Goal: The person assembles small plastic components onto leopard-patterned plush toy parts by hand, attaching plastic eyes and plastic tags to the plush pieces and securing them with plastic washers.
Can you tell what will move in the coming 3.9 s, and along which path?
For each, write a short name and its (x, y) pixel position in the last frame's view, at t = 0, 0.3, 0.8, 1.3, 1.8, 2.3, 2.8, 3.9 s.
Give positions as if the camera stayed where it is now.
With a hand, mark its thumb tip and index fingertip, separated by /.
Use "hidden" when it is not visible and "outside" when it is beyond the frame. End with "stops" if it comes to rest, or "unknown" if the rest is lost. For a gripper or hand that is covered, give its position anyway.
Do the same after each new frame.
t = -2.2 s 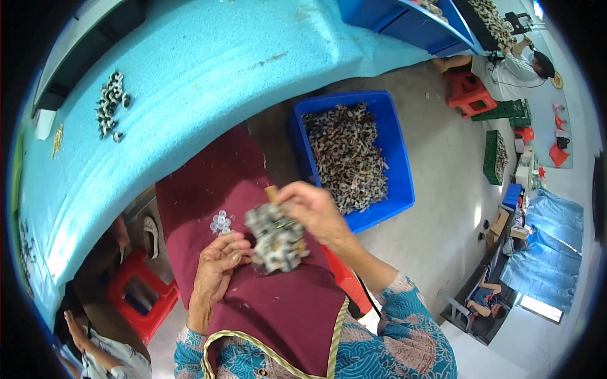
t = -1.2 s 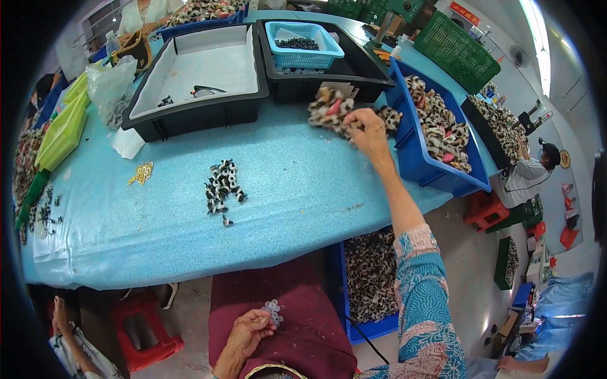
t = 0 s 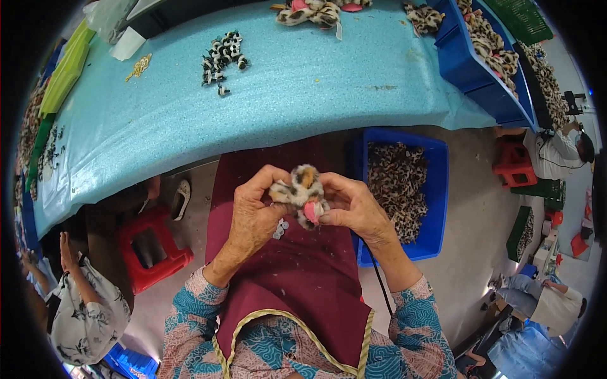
leopard-print plush piece with tan loop and pink ears: (302, 195) (300, 202) (304, 200) (301, 220) (293, 213) (298, 228) (293, 247) (287, 244)
left hand: (298, 205)/(294, 184) (291, 212)/(281, 168) (292, 208)/(291, 208) (284, 216)/(283, 228) (280, 213)/(283, 215) (301, 248)/(294, 227) (288, 239)/(294, 229) (297, 264)/(296, 243)
right hand: (321, 218)/(309, 182) (316, 221)/(305, 187) (311, 218)/(300, 192) (296, 226)/(301, 209) (298, 223)/(297, 203) (313, 222)/(307, 209) (298, 230)/(302, 227) (296, 224)/(297, 222)

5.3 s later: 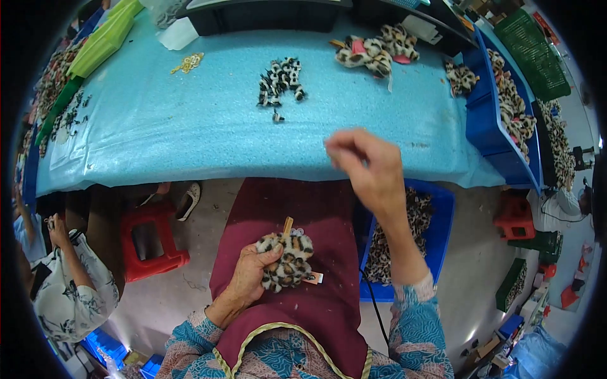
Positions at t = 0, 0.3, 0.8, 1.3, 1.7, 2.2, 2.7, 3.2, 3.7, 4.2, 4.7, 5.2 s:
leopard-print plush piece with tan loop and pink ears: (285, 261) (279, 257) (280, 255) (278, 249) (279, 258) (284, 271) (289, 287) (284, 293) (275, 312) (286, 313) stops
small black plastic toy eye: hidden (310, 98) (321, 108) (297, 243) (292, 255) hidden hidden hidden hidden hidden hidden hidden
left hand: (279, 246)/(286, 242) (274, 243)/(282, 239) (274, 241)/(280, 236) (271, 233)/(280, 229) (282, 243)/(287, 238) (285, 270)/(287, 260) (296, 291)/(296, 279) (285, 296)/(284, 280) (275, 304)/(275, 296) (269, 309)/(281, 305) stops
right hand: (335, 152)/(331, 146) (312, 104)/(306, 92) (322, 113)/(322, 104) (302, 246)/(297, 226) (298, 257)/(298, 242) (297, 266)/(299, 261) (299, 287)/(304, 275) (296, 294)/(299, 282) (288, 322)/(290, 312) (307, 228)/(303, 225) (303, 235)/(300, 229) (297, 237)/(295, 230)

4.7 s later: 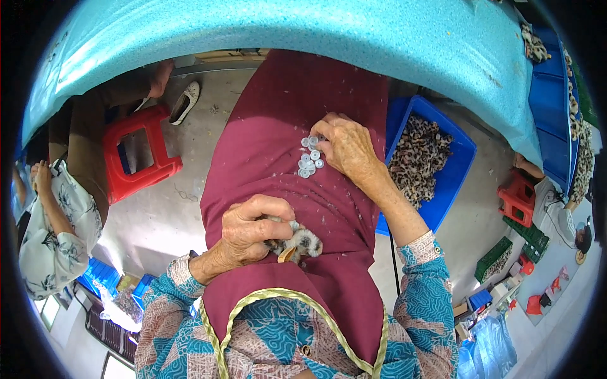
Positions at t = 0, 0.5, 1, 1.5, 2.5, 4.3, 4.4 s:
leopard-print plush piece with tan loop and pink ears: (295, 242) (293, 241) (291, 237) (292, 242) (290, 240) (286, 218) (288, 218)
translucent round plastic washer: hidden (316, 142) (293, 213) (295, 207) (287, 215) hidden hidden
left hand: (278, 239)/(287, 234) (279, 235)/(286, 231) (280, 232)/(284, 227) (276, 235)/(284, 231) (274, 239)/(281, 231) (284, 209)/(292, 193) (283, 209)/(292, 191)
right hand: (320, 145)/(318, 137) (316, 147)/(316, 138) (299, 218)/(288, 206) (301, 208)/(289, 202) (296, 219)/(292, 212) (310, 208)/(314, 200) (313, 203)/(318, 196)

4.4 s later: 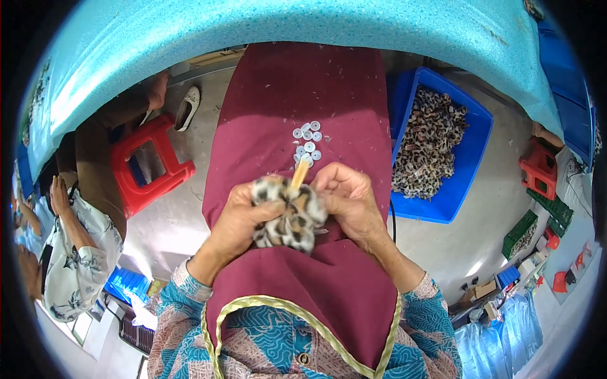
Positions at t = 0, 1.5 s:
leopard-print plush piece with tan loop and pink ears: (288, 214) (292, 199)
left hand: (282, 205)/(291, 186) (298, 205)/(300, 178)
right hand: (313, 196)/(317, 188) (321, 185)/(319, 163)

